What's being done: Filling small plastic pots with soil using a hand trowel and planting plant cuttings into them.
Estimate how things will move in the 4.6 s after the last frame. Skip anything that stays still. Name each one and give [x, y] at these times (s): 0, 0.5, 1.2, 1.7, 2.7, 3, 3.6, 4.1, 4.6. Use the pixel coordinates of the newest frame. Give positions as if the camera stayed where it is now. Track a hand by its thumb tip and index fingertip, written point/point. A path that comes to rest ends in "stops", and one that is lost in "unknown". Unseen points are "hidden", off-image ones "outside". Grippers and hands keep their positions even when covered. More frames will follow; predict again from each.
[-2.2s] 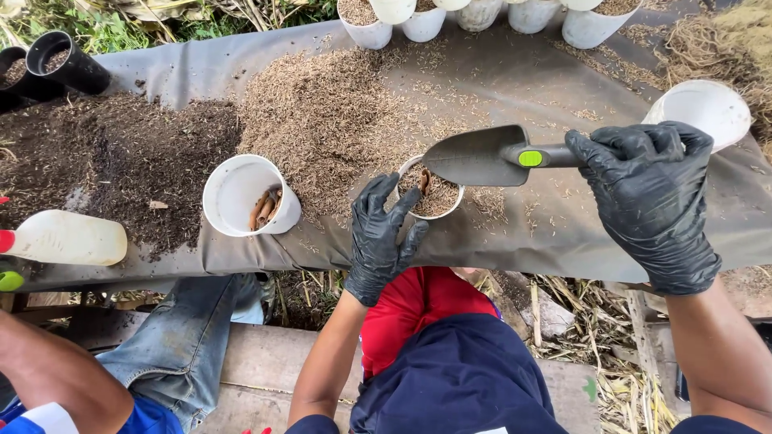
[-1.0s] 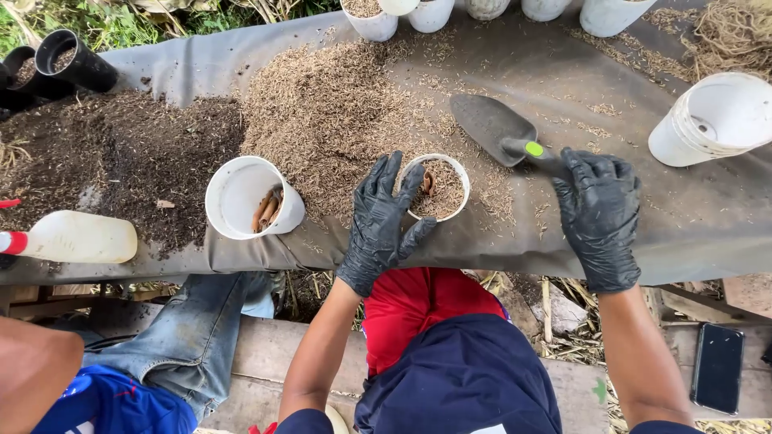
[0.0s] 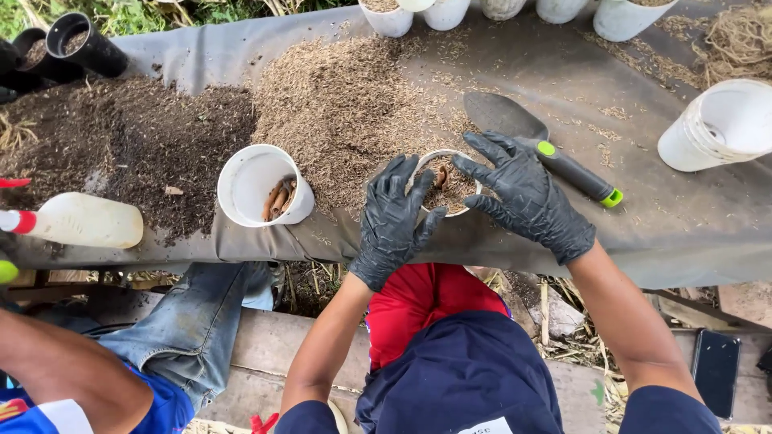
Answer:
grey hand trowel with green accents: [537, 145] [537, 145] [537, 145] [537, 145] [537, 145] [537, 145] [527, 141] [432, 116] [478, 117]
left hand: [443, 213]/[433, 171] [436, 210]/[420, 182] [436, 206]/[426, 167] [434, 201]/[422, 155] [440, 212]/[428, 164] [440, 218]/[430, 169] [435, 223]/[411, 172] [413, 221]/[396, 174] [408, 222]/[402, 185]
right hand: [462, 208]/[453, 163] [457, 211]/[455, 174] [454, 207]/[442, 156] [457, 209]/[456, 162] [450, 218]/[444, 170] [466, 209]/[465, 163] [574, 167]/[572, 136] [476, 131]/[468, 115] [522, 138]/[523, 114]

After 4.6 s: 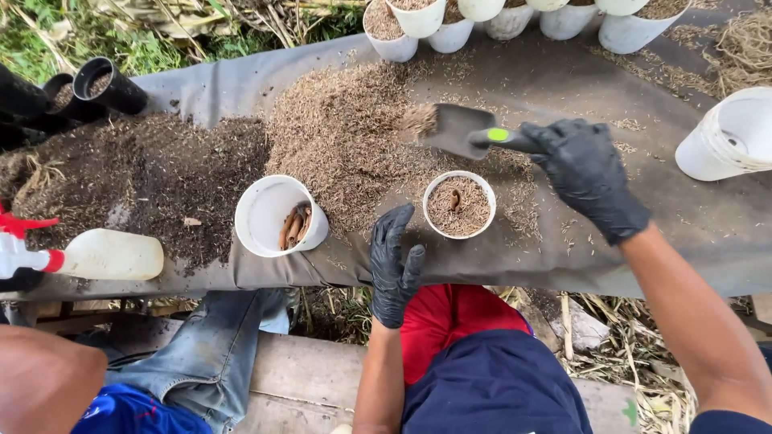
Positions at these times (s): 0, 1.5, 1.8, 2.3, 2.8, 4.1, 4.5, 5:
grey hand trowel with green accents: [482, 135] [593, 172] [580, 195] [521, 187] [440, 167] [538, 169] [519, 175] [511, 176]
small white pot with soil and one cutting: [458, 205] [458, 205] [480, 201] [444, 215] [409, 229] [439, 210] [431, 215] [421, 215]
left hand: [417, 244]/[410, 208] [473, 232]/[446, 193] [489, 229]/[445, 174] [462, 240]/[409, 186] [434, 243]/[376, 202] [461, 225]/[404, 180] [455, 231]/[403, 191] [449, 226]/[395, 180]
right hand: [529, 154]/[528, 130] [664, 206]/[661, 176] [644, 234]/[642, 201] [576, 211]/[565, 178] [486, 181]/[485, 159] [608, 188]/[595, 161] [579, 190]/[571, 165] [567, 190]/[558, 163]

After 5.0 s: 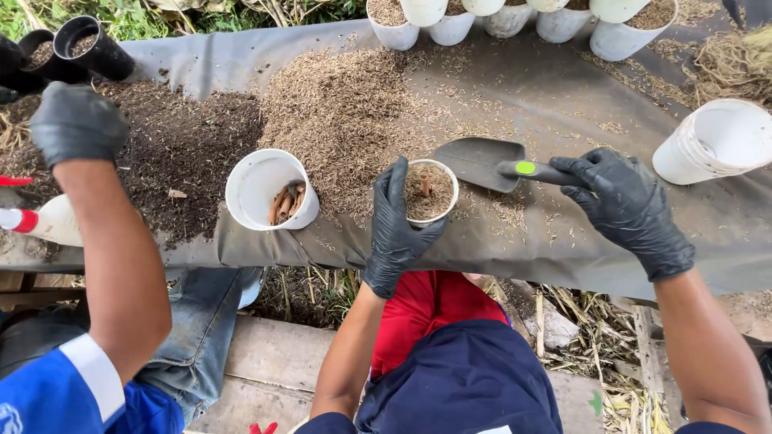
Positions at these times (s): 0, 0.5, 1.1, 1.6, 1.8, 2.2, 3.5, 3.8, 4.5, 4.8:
grey hand trowel with green accents: [509, 168] [410, 141] [522, 154] [526, 176] [526, 175] [531, 175] [523, 165] [532, 169] [454, 176] [415, 170]
small white pot with soil and one cutting: [427, 192] [435, 201] [438, 194] [441, 191] [445, 193] [448, 192] [447, 191] [446, 193] [424, 218] [424, 222]
left hand: [445, 212]/[398, 161] [449, 225]/[411, 174] [449, 222]/[408, 172] [453, 217]/[413, 167] [456, 224]/[417, 168] [456, 222]/[417, 165] [457, 215]/[418, 163] [463, 215]/[415, 163] [451, 235]/[397, 189] [453, 236]/[398, 198]
right hand: [560, 186]/[554, 159] [448, 152]/[446, 132] [583, 180]/[579, 145] [594, 199]/[580, 169] [598, 196]/[580, 172] [608, 193]/[584, 169] [627, 169]/[558, 159] [636, 174]/[582, 160] [499, 187]/[493, 168] [455, 182]/[455, 162]

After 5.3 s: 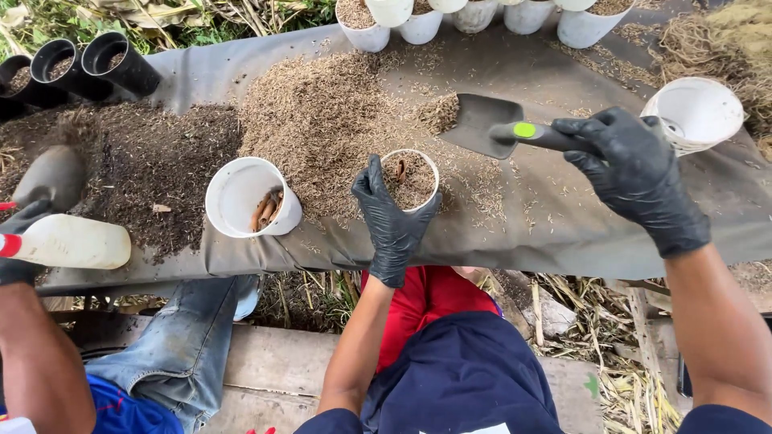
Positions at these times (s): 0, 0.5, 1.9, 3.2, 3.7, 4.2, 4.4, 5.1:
grey hand trowel with green accents: [507, 129] [492, 164] [488, 156] [495, 151] [387, 149] [464, 128] [496, 131] [499, 143]
left hand: [437, 192]/[371, 158] [431, 200]/[369, 162] [430, 207]/[380, 164] [428, 212]/[376, 167] [429, 214]/[371, 177] [434, 205]/[376, 150] [434, 192]/[372, 143] [424, 190]/[382, 142]
right hand: [563, 152]/[558, 121] [558, 180]/[543, 153] [557, 160]/[523, 148] [555, 176]/[548, 144] [431, 150]/[422, 134] [516, 144]/[512, 119] [555, 147]/[549, 120] [562, 156]/[541, 135]

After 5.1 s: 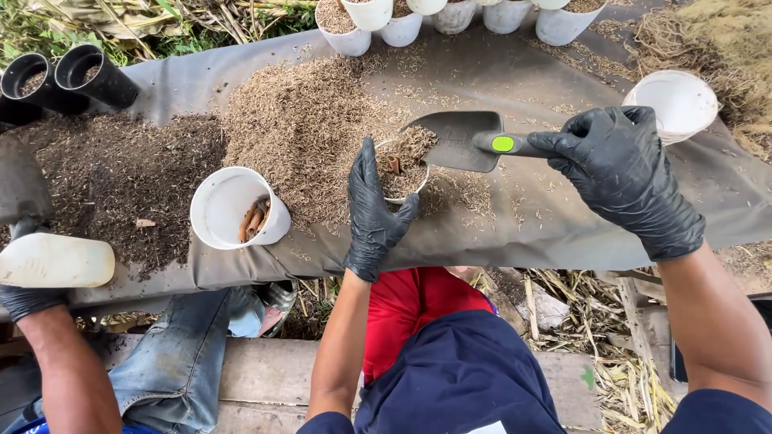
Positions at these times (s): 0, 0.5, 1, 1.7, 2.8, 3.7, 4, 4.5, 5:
grey hand trowel with green accents: [485, 142] [487, 149] [489, 144] [464, 135] [460, 155] [455, 152] [462, 144] stops
left hand: [413, 192]/[369, 146] [415, 190]/[369, 147] [414, 196]/[368, 151] [406, 201]/[362, 152] [404, 197]/[362, 150] [395, 196]/[360, 151] [387, 195]/[358, 156] [415, 195]/[357, 148] [408, 194]/[372, 142]
right hand: [547, 153]/[526, 133] [558, 151]/[516, 140] [562, 148]/[519, 136] [535, 132]/[518, 120] [531, 171]/[511, 142] [518, 166]/[503, 135] [527, 163]/[512, 132] [526, 161]/[512, 132] [532, 160]/[518, 132]

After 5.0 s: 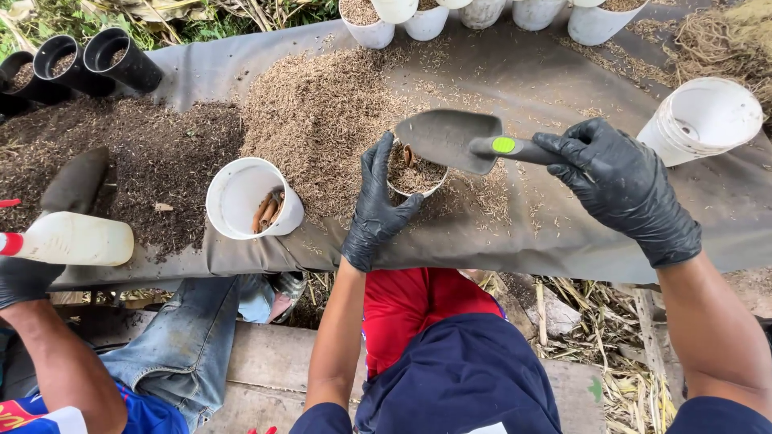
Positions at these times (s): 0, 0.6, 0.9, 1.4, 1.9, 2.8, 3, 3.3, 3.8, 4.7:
grey hand trowel with green accents: [484, 143] [484, 149] [494, 144] [494, 151] [501, 155] [499, 159] [504, 154] [501, 159] [506, 159] [488, 133]
small white pot with soil and one cutting: [416, 168] [414, 168] [422, 173] [421, 173] [423, 178] [424, 177] [422, 176] [425, 178] stops
left hand: [422, 191]/[388, 136] [438, 192]/[380, 130] [435, 195]/[388, 134] [441, 197]/[383, 137] [438, 206]/[381, 144] [440, 205]/[388, 141] [433, 202]/[392, 142] [438, 205]/[387, 144] stops
right hand: [554, 163]/[541, 133] [551, 169]/[540, 140] [564, 168]/[553, 137] [563, 173]/[552, 144] [572, 182]/[562, 148] [571, 181]/[558, 148] [577, 180]/[562, 148] [572, 181]/[560, 150] [579, 173]/[566, 143] [565, 118]/[533, 103]

